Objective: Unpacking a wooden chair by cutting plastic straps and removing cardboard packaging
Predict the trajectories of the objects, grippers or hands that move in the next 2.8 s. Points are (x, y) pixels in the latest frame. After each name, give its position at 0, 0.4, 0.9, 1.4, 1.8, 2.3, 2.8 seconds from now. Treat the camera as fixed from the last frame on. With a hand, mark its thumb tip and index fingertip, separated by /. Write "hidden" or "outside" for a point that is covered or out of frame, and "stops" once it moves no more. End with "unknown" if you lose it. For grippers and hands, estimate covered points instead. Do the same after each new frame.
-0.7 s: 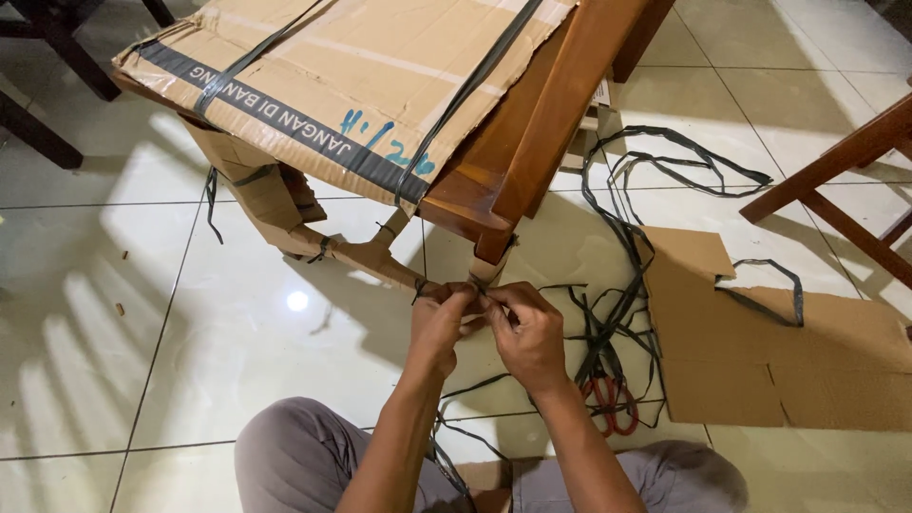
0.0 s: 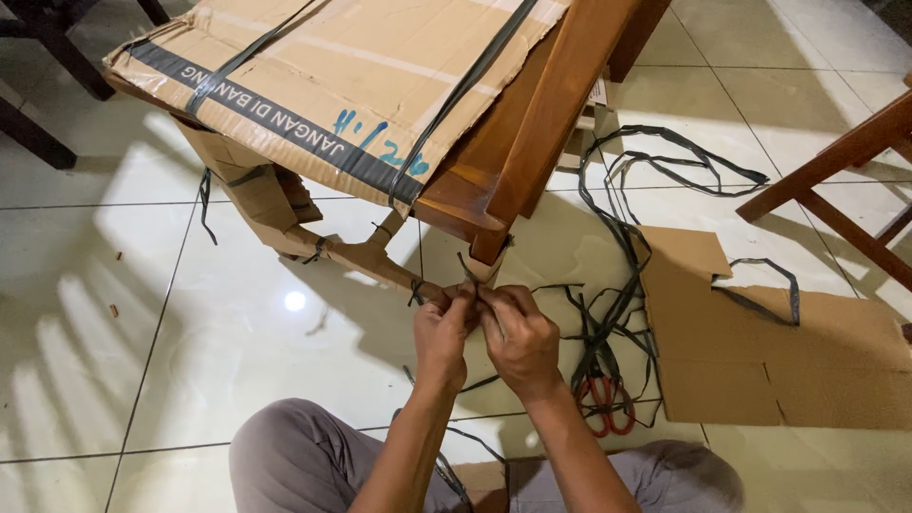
short black plastic tie strap: (472, 282) (474, 285) (474, 286) (475, 289) (482, 290) (483, 310) (479, 320)
left hand: (475, 286)/(480, 296) (467, 289)/(465, 298) (467, 301)/(470, 289) (462, 293)/(468, 292) (461, 284)/(461, 278) (479, 291)/(478, 298) (476, 288)/(479, 303)
right hand: (487, 305)/(479, 293) (482, 298)/(478, 296) (482, 292)/(478, 295) (488, 295)/(485, 304) (508, 311)/(500, 315) (503, 334)/(482, 329) (490, 360)/(480, 363)

